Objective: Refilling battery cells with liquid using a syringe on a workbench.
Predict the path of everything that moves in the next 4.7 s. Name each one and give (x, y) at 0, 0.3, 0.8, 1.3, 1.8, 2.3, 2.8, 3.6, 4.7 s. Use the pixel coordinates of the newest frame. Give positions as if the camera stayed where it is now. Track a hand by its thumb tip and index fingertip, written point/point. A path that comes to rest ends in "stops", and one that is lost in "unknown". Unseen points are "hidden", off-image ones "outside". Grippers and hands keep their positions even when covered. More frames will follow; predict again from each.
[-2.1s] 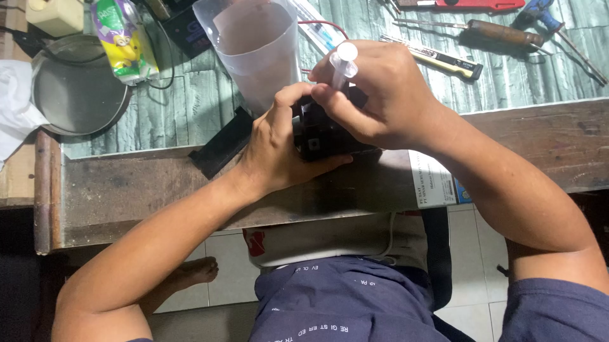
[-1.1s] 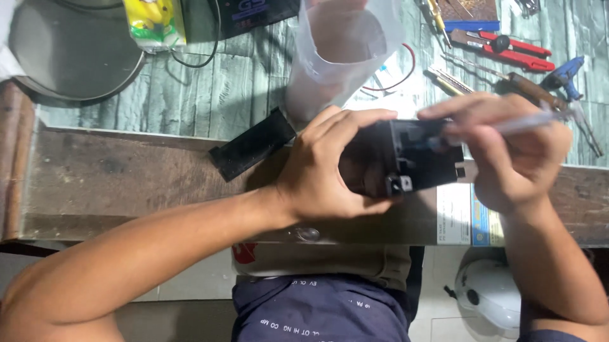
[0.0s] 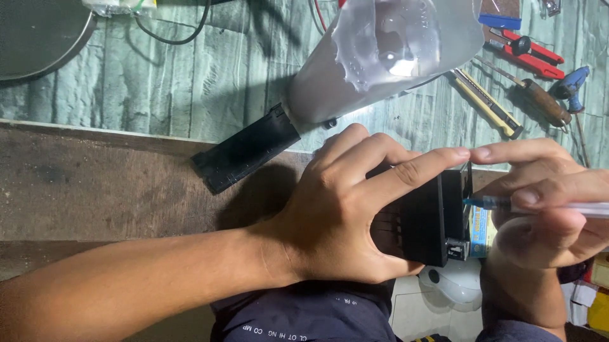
clear syringe with blue needle hub: (554, 206) (558, 212) (561, 215) (569, 215) (575, 220) (576, 220) (577, 225) (584, 237) outside
small black motorcycle battery: (422, 215) (424, 220) (426, 220) (432, 220) (436, 219) (438, 219) (438, 219) (440, 220) (443, 232)
left hand: (421, 258)/(462, 153) (425, 260)/(468, 159) (425, 254)/(462, 162) (430, 258)/(469, 162) (424, 258)/(467, 157) (425, 259)/(464, 162) (425, 258)/(470, 159) (421, 257)/(472, 164) (415, 265)/(466, 172)
right hand: (575, 218)/(527, 196) (566, 220)/(530, 194) (555, 227)/(527, 197) (572, 221)/(533, 199) (570, 229)/(531, 201) (572, 229)/(530, 202) (568, 238)/(527, 209) (569, 250)/(528, 211) (593, 256)/(540, 227)

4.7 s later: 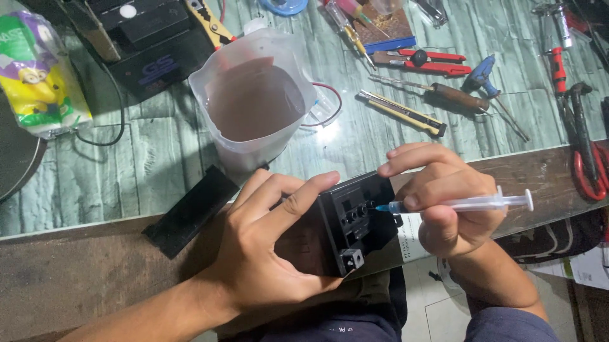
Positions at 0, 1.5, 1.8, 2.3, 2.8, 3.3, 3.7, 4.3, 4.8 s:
clear syringe with blue needle hub: (460, 204) (438, 203) (437, 204) (440, 203) (438, 202) (435, 204) (434, 205) (434, 203) (424, 205)
left hand: (341, 265)/(335, 175) (353, 262)/(337, 177) stops
right hand: (436, 210)/(417, 197) (412, 214)/(398, 203) (414, 214)/(396, 203) (415, 212)/(398, 204) (414, 207)/(398, 202) (409, 215)/(394, 202) (408, 223)/(395, 202) (406, 223)/(392, 199) (398, 224)/(383, 204)

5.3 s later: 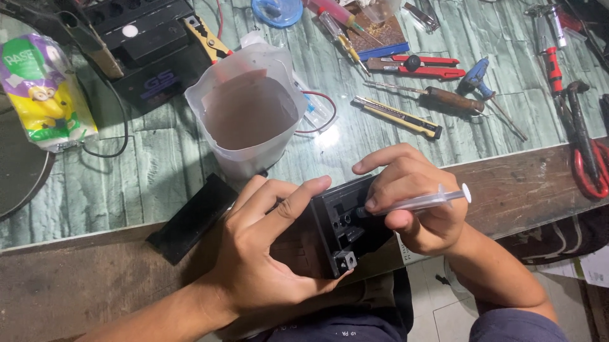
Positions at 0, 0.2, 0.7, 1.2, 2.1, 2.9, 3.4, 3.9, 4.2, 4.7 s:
clear syringe with blue needle hub: (417, 202) (419, 202) (423, 198) (486, 177) (432, 192) (431, 193) (431, 193) (455, 190) (480, 183) (444, 183)
left hand: (348, 263)/(328, 181) (348, 263)/(326, 181) (346, 261)/(327, 180) (345, 256)/(321, 180) (345, 257)/(319, 180) stops
right hand: (390, 219)/(378, 202) (391, 222)/(379, 202) (398, 218)/(386, 200) (478, 182)/(447, 178) (402, 201)/(394, 193) (401, 200)/(393, 193) (401, 200)/(393, 192) (435, 194)/(414, 192) (463, 183)/(435, 181) (416, 182)/(407, 185)

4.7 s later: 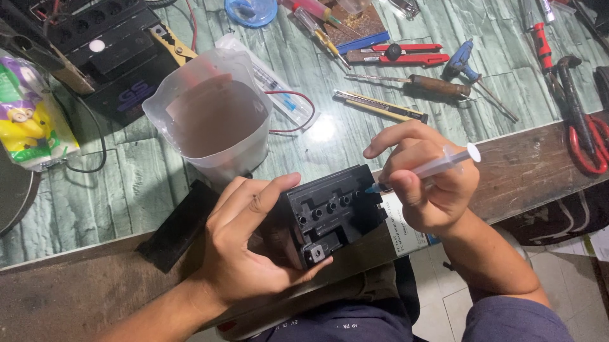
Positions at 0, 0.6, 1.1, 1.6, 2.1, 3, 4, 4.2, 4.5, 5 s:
clear syringe with blue needle hub: (426, 171) (515, 204) (508, 160) (447, 193) (430, 162) (419, 167) (415, 180) (410, 173) (408, 178) (397, 167)
small black motorcycle battery: (325, 219) (332, 207) (328, 199) (335, 191) (334, 190) (334, 195) (336, 194) (336, 196) stops
left hand: (329, 255)/(294, 179) (327, 239)/(297, 172) (320, 228)/(293, 165) (331, 223)/(297, 165) (326, 218)/(296, 163) (327, 230)/(297, 167) (327, 230)/(297, 163) (325, 227)/(299, 164) (323, 235)/(298, 167) (328, 236)/(298, 167)
right hand: (397, 172)/(391, 175) (511, 211)/(497, 181) (485, 176)/(448, 162) (428, 201)/(447, 185) (410, 169)/(395, 157) (377, 180)/(379, 161) (401, 181)/(379, 165) (387, 176)/(380, 154) (386, 184)/(383, 164) (395, 174)/(379, 155)

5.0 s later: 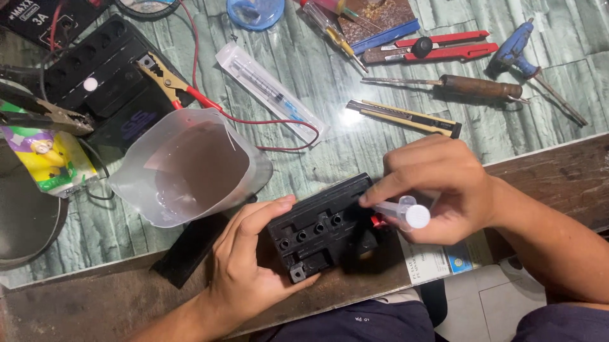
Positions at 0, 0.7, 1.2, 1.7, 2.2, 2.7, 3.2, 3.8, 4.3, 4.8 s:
clear syringe with blue needle hub: (393, 211) (358, 182) (352, 165) (374, 188) (377, 187) (377, 194) (370, 191) (373, 189) (377, 192) (377, 195)
left hand: (319, 263)/(283, 202) (348, 284)/(320, 292) (416, 226)/(397, 164) (388, 206)/(380, 191) (372, 203)/(383, 187) (371, 206)/(382, 197) (365, 205)/(382, 196) (365, 204)/(380, 192) (367, 207)/(383, 196) (369, 208)/(385, 197)
right hand: (390, 217)/(373, 194) (381, 180)/(351, 157) (394, 188)/(338, 152) (410, 145)/(342, 121) (413, 152)/(343, 130) (408, 145)/(345, 126) (404, 142)/(344, 126) (408, 151)/(345, 132) (403, 150)/(342, 130) (403, 150)/(344, 136)

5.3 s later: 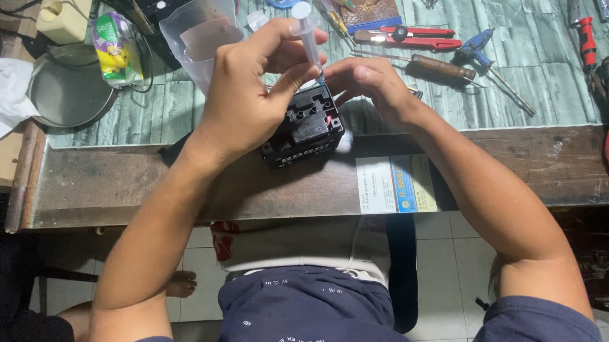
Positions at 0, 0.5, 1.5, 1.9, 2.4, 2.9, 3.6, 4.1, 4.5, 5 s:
clear syringe with blue needle hub: (310, 44) (322, 63) (358, 52) (348, 81) (342, 87) (305, 58) (368, 59) (375, 65) (373, 70) (364, 78)
small black motorcycle battery: (302, 126) (302, 126) (299, 123) (304, 119) (300, 114) (295, 123) (295, 123) (295, 123) (295, 123) (309, 122)
left hand: (315, 66)/(317, 41) (309, 78)/(316, 45) (296, 165)/(250, 89) (294, 159)/(282, 141) (287, 154)/(275, 139) (217, 131)/(204, 126) (219, 138)/(208, 132) (218, 142)/(206, 136) (224, 132)/(211, 117) (290, 129)/(285, 109)
right hand: (358, 71)/(322, 78) (356, 74)/(341, 49) (360, 49)/(365, 35) (350, 81)/(356, 80) (349, 95)/(353, 85) (328, 104)/(318, 48) (371, 70)/(372, 59) (394, 47)/(411, 57) (372, 63)/(398, 59) (354, 79)/(373, 70)

